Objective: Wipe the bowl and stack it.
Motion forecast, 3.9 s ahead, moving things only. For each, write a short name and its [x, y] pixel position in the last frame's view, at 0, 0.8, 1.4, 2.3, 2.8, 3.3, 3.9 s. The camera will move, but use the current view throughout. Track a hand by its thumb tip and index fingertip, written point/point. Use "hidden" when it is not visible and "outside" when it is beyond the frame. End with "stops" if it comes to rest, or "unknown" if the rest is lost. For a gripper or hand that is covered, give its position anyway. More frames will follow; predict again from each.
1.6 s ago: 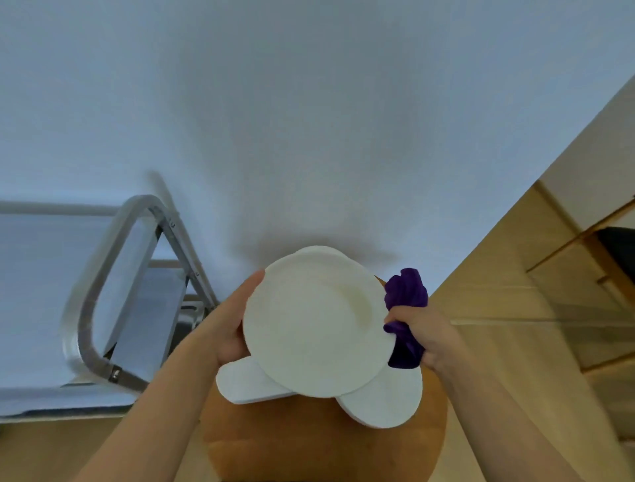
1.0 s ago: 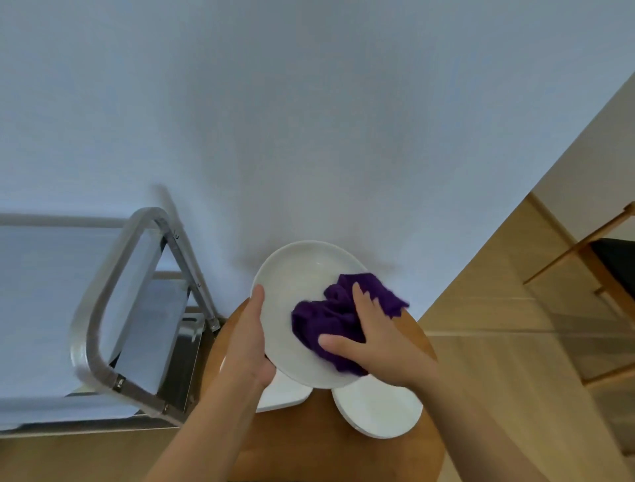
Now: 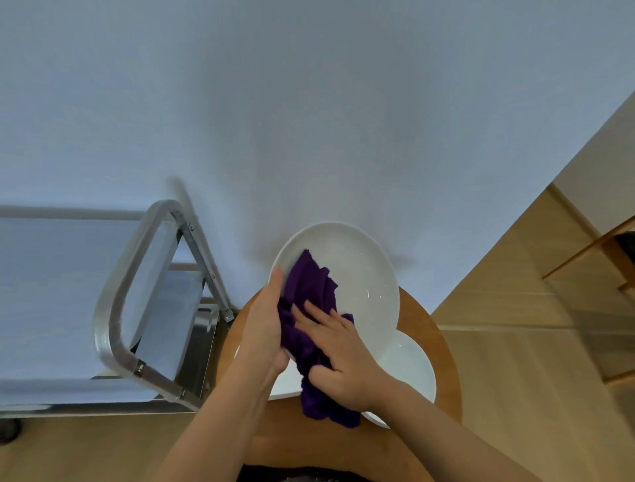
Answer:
purple cloth: [312, 323] [349, 303] [390, 273] [388, 339] [408, 287] [343, 273] [395, 282]
round white shallow bowl: [335, 300] [337, 305] [350, 310] [350, 277] [307, 278] [314, 298] [356, 249]
left hand: [280, 270]/[307, 282] [284, 262]/[311, 272] [289, 261]/[316, 264] [275, 260]/[310, 285] [269, 221]/[248, 264] [320, 241]/[283, 270] [305, 218]/[316, 242]
right hand: [305, 364]/[278, 309] [320, 326]/[317, 300] [334, 300]/[331, 252] [368, 303]/[364, 270] [378, 275]/[402, 254] [319, 302]/[331, 210] [390, 256]/[401, 242]

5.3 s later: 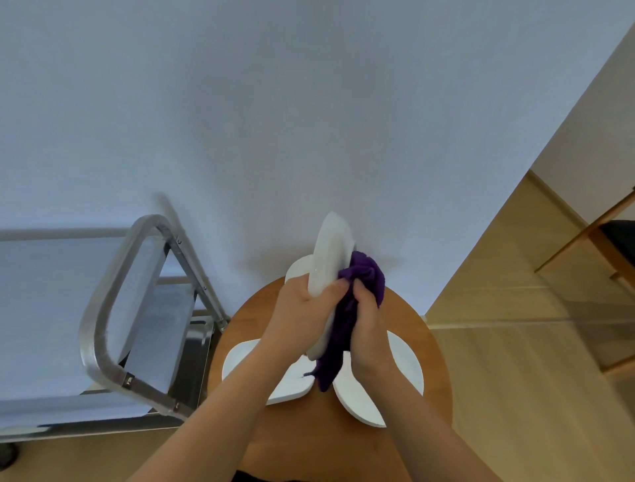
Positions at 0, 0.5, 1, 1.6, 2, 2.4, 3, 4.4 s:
purple cloth: [347, 308] [401, 324] [458, 342] [425, 362] [417, 359] [395, 336] [359, 318] [363, 319]
round white shallow bowl: [329, 278] [340, 305] [389, 354] [374, 382] [371, 385] [382, 399] stops
round white shallow bowl: [300, 270] [300, 270] [300, 270] [300, 270] [300, 270] [300, 270] [300, 270] [332, 219]
left hand: [342, 273]/[342, 282] [365, 340]/[377, 309] [344, 335]/[329, 328] [336, 371]/[338, 371] [331, 372]/[329, 378] [334, 344]/[331, 358] [310, 307]/[312, 316] [302, 317]/[307, 322]
right hand: [349, 280]/[332, 277] [392, 280]/[391, 285] [438, 347]/[439, 333] [426, 366]/[420, 357] [418, 365]/[416, 358] [382, 320]/[385, 316] [349, 310]/[354, 301] [354, 291]/[361, 294]

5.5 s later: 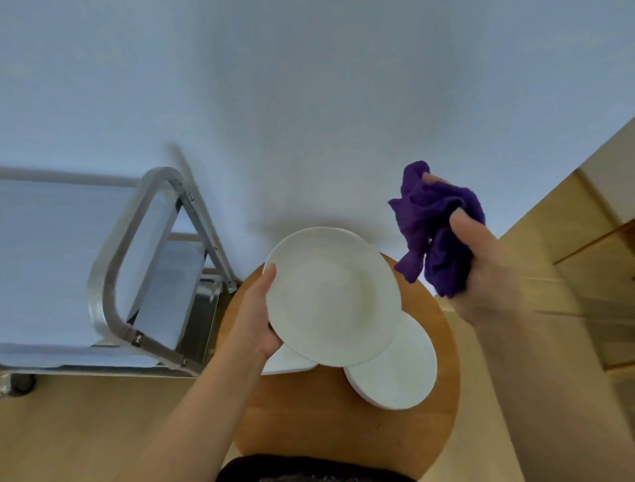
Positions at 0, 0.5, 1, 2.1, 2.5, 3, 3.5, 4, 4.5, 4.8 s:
purple cloth: [437, 227] [363, 291] [330, 289] [345, 309] [359, 301] [323, 293] [341, 362] [386, 320] [411, 338] [383, 260]
round white shallow bowl: [332, 296] [366, 309] [364, 313] [336, 305] [360, 311] [376, 319] [349, 309] [344, 299] [325, 299] [332, 292]
left hand: [277, 264]/[299, 265] [303, 270]/[333, 274] [299, 264]/[323, 262] [278, 273]/[304, 273] [298, 275]/[327, 277] [310, 270]/[339, 270] [293, 268]/[324, 277] [262, 268]/[271, 287] [255, 255]/[275, 278] [281, 240]/[282, 282]
right hand: [449, 206]/[427, 179] [327, 287]/[368, 251] [305, 317]/[290, 262] [362, 312]/[391, 262] [333, 295]/[394, 248] [318, 310]/[314, 251] [318, 383]/[321, 322] [359, 341]/[370, 307] [391, 305]/[394, 313] [384, 240]/[377, 223]

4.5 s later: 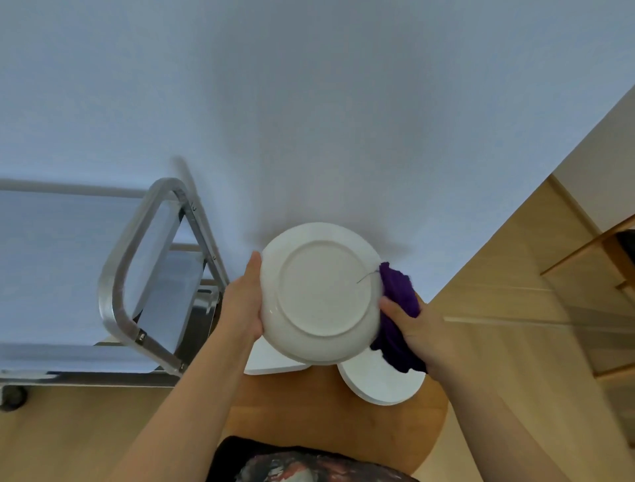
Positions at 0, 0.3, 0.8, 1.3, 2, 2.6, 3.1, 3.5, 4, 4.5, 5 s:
purple cloth: [397, 320] [370, 249] [334, 257] [387, 281] [395, 276] [387, 286] [356, 303] [389, 313] [397, 361] [368, 251] [344, 307]
round white shallow bowl: [320, 293] [327, 285] [311, 294] [337, 253] [338, 275] [358, 273] [323, 270] [344, 284] [343, 295] [350, 293] [353, 295]
left hand: [257, 249]/[275, 272] [281, 233]/[281, 270] [315, 238]/[300, 278] [283, 200]/[287, 252] [313, 239]/[322, 239] [375, 288]/[374, 291] [336, 256]/[338, 269] [366, 313]/[365, 293] [296, 263]/[289, 269] [297, 248]/[313, 260] [305, 257]/[319, 269]
right hand: [379, 290]/[382, 300] [370, 229]/[365, 218] [332, 235]/[332, 217] [383, 241]/[379, 239] [379, 240]/[377, 251] [394, 234]/[378, 240] [350, 284]/[340, 280] [407, 247]/[370, 263] [395, 305]/[388, 293] [360, 242]/[366, 219] [323, 315]/[310, 298]

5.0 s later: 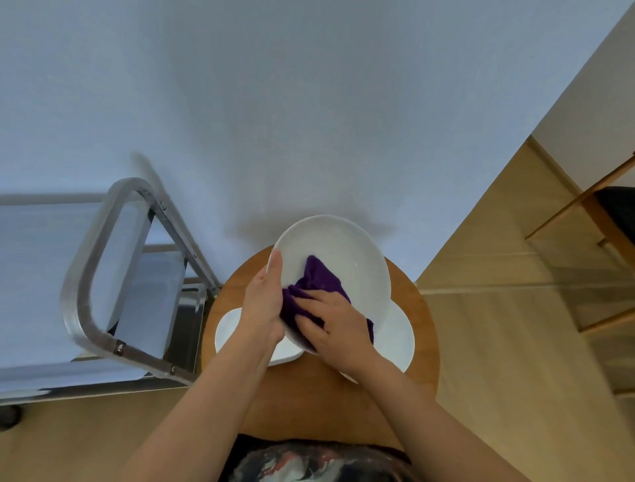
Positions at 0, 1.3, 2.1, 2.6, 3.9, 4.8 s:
purple cloth: [319, 298] [403, 337] [361, 303] [355, 289] [390, 300] [320, 253]
round white shallow bowl: [330, 284] [377, 347] stops
round white shallow bowl: [308, 248] [308, 248] [308, 248] [311, 251] [317, 292] [326, 297]
left hand: [275, 250]/[292, 261] [327, 318]/[318, 322] [303, 274]/[302, 292] [298, 276]/[295, 279] [266, 254]/[282, 258] [266, 268]/[289, 257]
right hand: [298, 309]/[285, 293] [400, 315]/[394, 327] [354, 282]/[351, 293] [351, 270]/[349, 280] [368, 251]/[365, 263] [298, 256]/[338, 222]

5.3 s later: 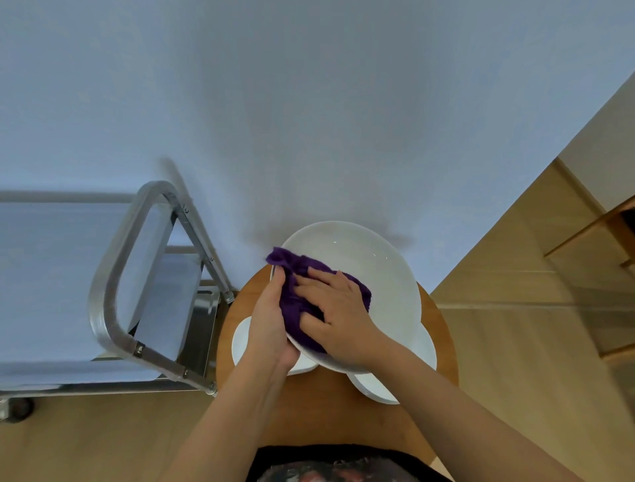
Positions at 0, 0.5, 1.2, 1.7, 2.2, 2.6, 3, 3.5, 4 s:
purple cloth: [310, 296] [368, 341] [326, 292] [338, 301] [312, 330] [417, 286] [405, 304] [326, 297] [379, 306]
round white shallow bowl: [346, 297] [340, 304] [357, 324] [339, 295] [327, 287] [330, 295] [317, 285] [298, 306] [310, 291]
left hand: [284, 266]/[313, 268] [282, 262]/[309, 263] [304, 265]/[332, 269] [297, 263]/[318, 269] [279, 242]/[298, 255] [260, 271]/[293, 276] [261, 258]/[275, 260] [323, 274]/[315, 277] [311, 269]/[290, 269]
right hand: [297, 308]/[279, 283] [368, 353]/[344, 338] [327, 316]/[311, 279] [314, 329]/[331, 279] [322, 343]/[320, 326] [367, 309]/[369, 281] [373, 296]/[374, 285] [333, 323]/[335, 212] [344, 271]/[358, 211]

